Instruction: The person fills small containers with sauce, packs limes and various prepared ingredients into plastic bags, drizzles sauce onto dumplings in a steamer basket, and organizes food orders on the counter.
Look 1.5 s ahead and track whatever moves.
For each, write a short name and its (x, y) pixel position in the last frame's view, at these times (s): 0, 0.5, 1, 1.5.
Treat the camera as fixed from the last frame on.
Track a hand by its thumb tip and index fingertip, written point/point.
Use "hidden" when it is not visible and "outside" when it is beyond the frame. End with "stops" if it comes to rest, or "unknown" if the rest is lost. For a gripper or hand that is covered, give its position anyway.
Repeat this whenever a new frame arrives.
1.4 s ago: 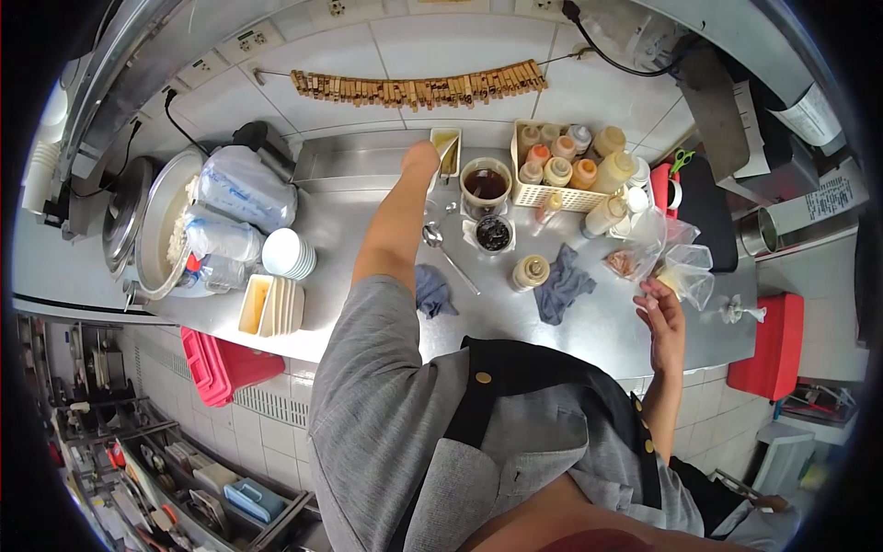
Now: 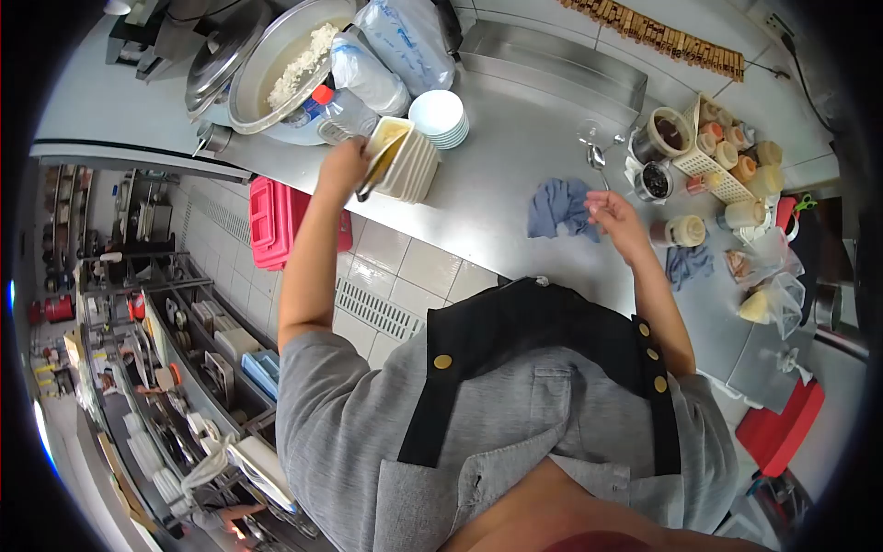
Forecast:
cream rectangular container with utensils: (388, 149) (395, 152) (421, 143) (421, 143)
metal spoon: (600, 168) (600, 169) (608, 170) (636, 231)
left hand: (364, 154)/(365, 148) (376, 157)/(380, 153) (437, 113)/(438, 105) (615, 152)/(611, 145)
right hand: (592, 208)/(589, 198) (609, 181)/(620, 176) (613, 184)/(620, 182) (641, 245)/(635, 249)

